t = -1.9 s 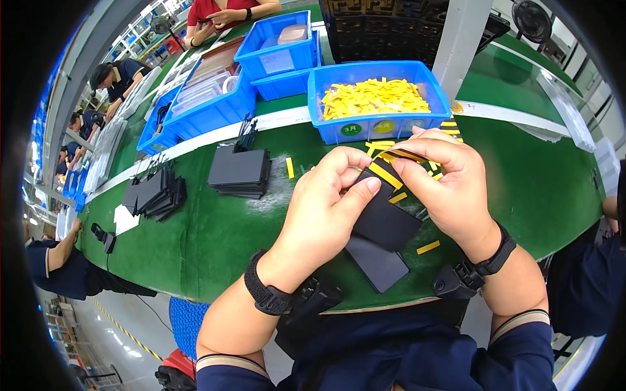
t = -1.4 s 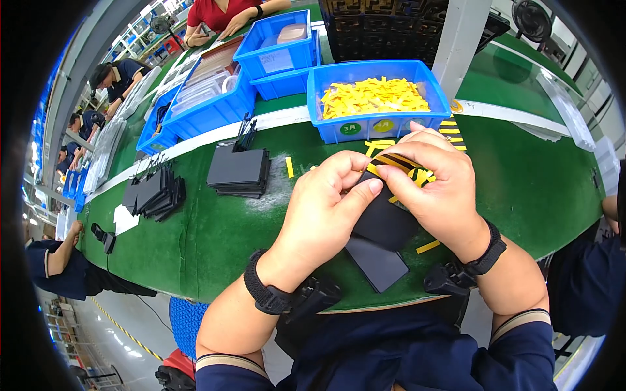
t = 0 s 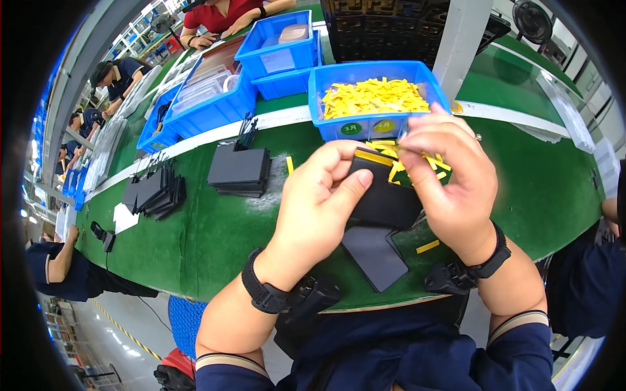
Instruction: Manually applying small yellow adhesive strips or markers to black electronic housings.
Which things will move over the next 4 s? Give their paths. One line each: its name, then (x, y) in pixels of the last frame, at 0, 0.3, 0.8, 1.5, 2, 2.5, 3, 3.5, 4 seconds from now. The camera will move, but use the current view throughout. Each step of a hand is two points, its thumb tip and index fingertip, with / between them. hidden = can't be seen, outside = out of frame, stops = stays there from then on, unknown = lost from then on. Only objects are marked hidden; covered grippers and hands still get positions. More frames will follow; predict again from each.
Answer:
black flat panel with flex cable: (379, 197) (379, 195) (378, 195) (381, 212) (386, 216) (386, 216) (324, 173) (238, 161) (238, 161)
yellow and black adhesive strip sheet: (406, 150) (408, 149) (405, 152) (420, 131) (421, 118) (407, 130) (422, 123) (389, 154) (403, 138)
left hand: (369, 180)/(367, 152) (365, 170)/(368, 152) (370, 175)/(367, 154) (379, 177)/(375, 181) (386, 182)/(381, 183) (384, 181)/(378, 182) (301, 140)/(295, 126) (335, 160)/(326, 134) (338, 184)/(324, 161)
right hand: (407, 155)/(408, 149) (404, 154)/(406, 148) (399, 159)/(404, 151) (407, 144)/(403, 88) (404, 141)/(395, 126) (401, 140)/(390, 141) (421, 125)/(409, 105) (386, 161)/(381, 109) (404, 142)/(403, 132)

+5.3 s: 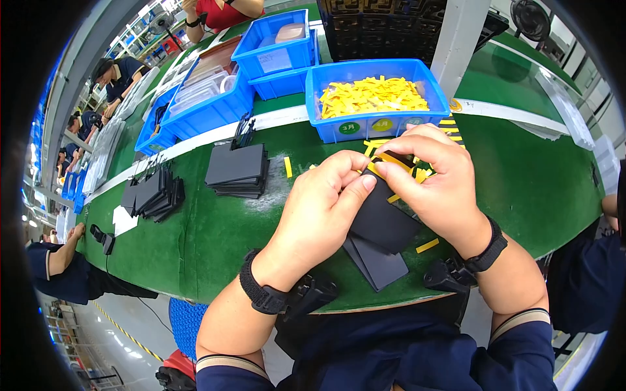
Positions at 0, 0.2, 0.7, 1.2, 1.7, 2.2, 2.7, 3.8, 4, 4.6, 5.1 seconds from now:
black flat panel with flex cable: (384, 215) (385, 215) (379, 205) (379, 200) (376, 193) (363, 199) (386, 226) (284, 160) (235, 163) stops
black flat panel with flex cable: (381, 266) (381, 266) (381, 266) (381, 266) (381, 266) (381, 266) (381, 266) (381, 266) (381, 266) (381, 266) (395, 254)
yellow and black adhesive strip sheet: (393, 159) (391, 159) (395, 133) (378, 168) (391, 145) (410, 123) (408, 117) (408, 133) (399, 139) (376, 145) (388, 144)
left hand: (369, 182)/(366, 174) (371, 190)/(369, 175) (361, 180)/(357, 163) (369, 179)/(364, 147) (364, 171)/(360, 149) (351, 172)/(352, 159) (384, 182)/(383, 190) (259, 128)/(261, 117) (211, 130)/(205, 124) (348, 167)/(345, 154) (393, 270)/(384, 205)
right hand: (387, 165)/(389, 152) (387, 170)/(390, 154) (409, 150)/(410, 146) (389, 171)/(390, 162) (393, 161)/(398, 149) (414, 137)/(416, 119) (399, 149)/(393, 138) (418, 136)/(404, 102) (410, 145)/(392, 110) (394, 154)/(392, 142) (401, 148)/(395, 137)

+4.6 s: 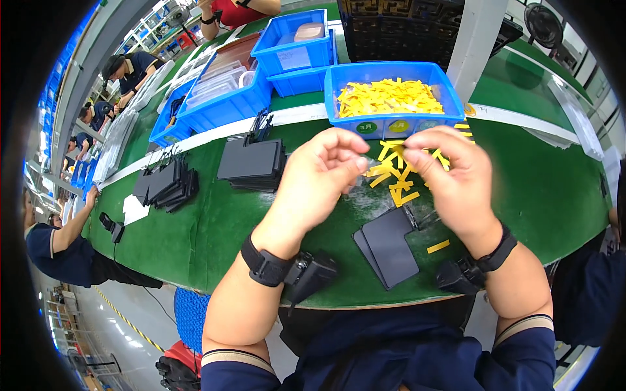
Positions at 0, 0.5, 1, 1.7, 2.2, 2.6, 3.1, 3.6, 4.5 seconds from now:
black flat panel with flex cable: (389, 245) (406, 253) (400, 211) (399, 205) (394, 206) (394, 193) (393, 194) (394, 194) (395, 229)
yellow and black adhesive strip sheet: (393, 145) (405, 144) (401, 156) (397, 157) hidden hidden hidden hidden hidden
left hand: (365, 165)/(362, 153) (404, 270)/(398, 205) (384, 179)/(382, 174) (385, 181)/(381, 160) (388, 183)/(383, 163) (384, 176)/(377, 150) (378, 170)/(377, 146) (380, 173)/(380, 152) (392, 181)/(391, 187)
right hand: (410, 154)/(408, 143) (417, 149)/(412, 138) (411, 160)/(408, 152) (407, 165)/(411, 156) (427, 148)/(430, 145) (408, 169)/(409, 164) (416, 156)/(417, 151) (410, 156)/(411, 152) (415, 147)/(410, 136)

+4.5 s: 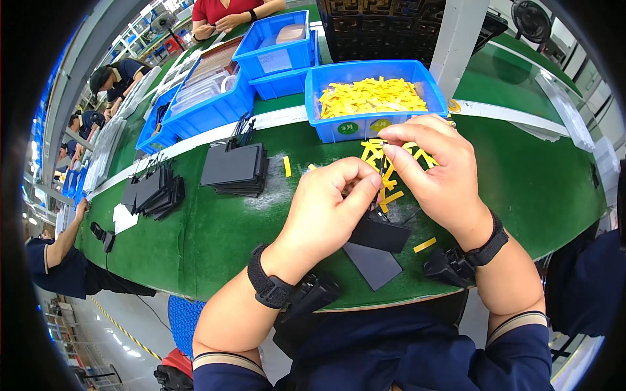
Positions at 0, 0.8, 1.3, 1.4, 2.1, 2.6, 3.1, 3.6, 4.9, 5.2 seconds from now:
black flat panel with flex cable: (379, 230) (380, 230) (344, 201) (344, 201) (348, 201) (306, 162) (222, 166) stops
left hand: (374, 181)/(374, 188) (373, 178)/(371, 183) (330, 144)/(327, 148) (320, 148)/(308, 143) (322, 199)/(309, 157) (278, 125)/(270, 110) (335, 163)/(336, 139) (316, 171)/(316, 159) (320, 188)/(315, 181) (323, 178)/(322, 172)
right hand: (396, 147)/(390, 135) (387, 151)/(378, 150) (386, 153)/(378, 150) (380, 163)/(377, 152) (375, 207)/(361, 181) (381, 164)/(372, 153) (375, 192)/(357, 188) (377, 186)/(361, 180) (377, 187)/(368, 183) (378, 186)/(368, 183)

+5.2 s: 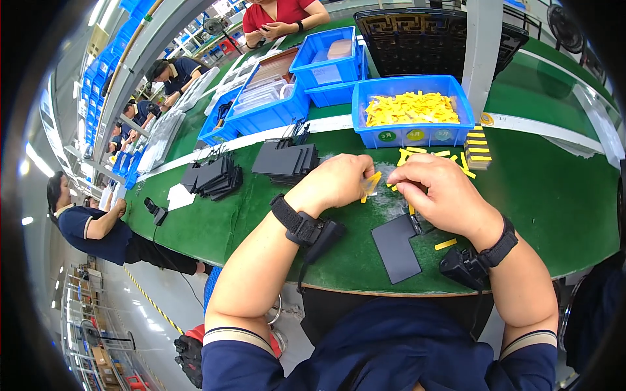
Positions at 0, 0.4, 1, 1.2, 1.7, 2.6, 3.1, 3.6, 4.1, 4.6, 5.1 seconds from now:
black flat panel with flex cable: (278, 159) (278, 159) (303, 156) (302, 158) (231, 232) (181, 228) hidden hidden hidden hidden hidden
stack of black flat panels: (285, 164) (285, 164) (304, 164) (303, 166) (229, 237) (179, 233) stops
bunch of black panels with flex cables: hidden hidden hidden hidden hidden hidden hidden hidden hidden (560, 209) (385, 246)
black flat panel with flex cable: hidden hidden hidden hidden hidden hidden hidden hidden hidden (560, 205) (383, 244)
left hand: (364, 179)/(363, 173) (366, 129)/(360, 96) (286, 147)/(293, 154) (288, 154)/(295, 160) (215, 230)/(228, 224) (158, 233)/(161, 227) (368, 299)/(372, 272) (472, 252)/(475, 234) (485, 237)/(490, 220) (454, 253)/(461, 222) (396, 220)/(402, 207)
right hand: (406, 186)/(398, 183) (400, 188)/(395, 184) (312, 141)/(315, 160) (316, 147)/(317, 161) (234, 233)/(240, 238) (216, 242)/(230, 229) (565, 142)/(565, 136) unknown

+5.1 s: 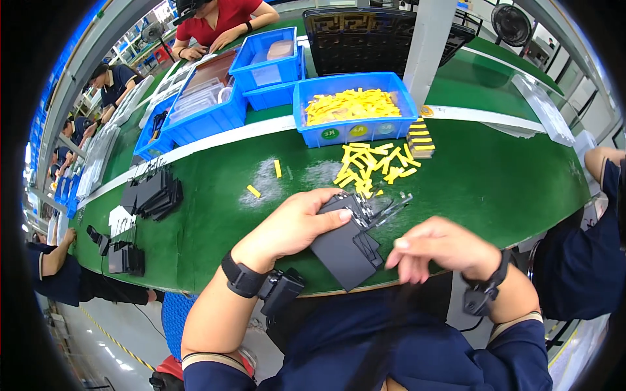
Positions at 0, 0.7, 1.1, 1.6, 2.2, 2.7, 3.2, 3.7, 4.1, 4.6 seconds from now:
black flat panel with flex cable: (342, 240) (339, 242) (339, 242) (339, 242) (339, 242) (350, 239) (351, 204) (356, 200) stops
yellow and black adhesive strip sheet: (420, 136) (427, 126) (366, 132) (382, 134) (394, 124) (394, 138) (385, 149) (388, 152) (372, 154) (372, 159)
left hand: (352, 215)/(354, 201) (325, 155)/(323, 147) (342, 165)/(341, 137) (336, 156)/(337, 142) (309, 176)/(305, 164) (356, 265)/(348, 180) (345, 182)/(339, 167) (349, 178)/(348, 166) (350, 178)/(347, 165) unknown
right hand: (398, 236)/(395, 264) (427, 130)/(436, 140) (356, 143)/(364, 151) (369, 138)/(366, 134) (375, 130)/(372, 129) (372, 143)/(371, 128) (369, 165)/(367, 147) (371, 163)/(366, 147) (367, 163)/(364, 149) (363, 164)/(363, 152)

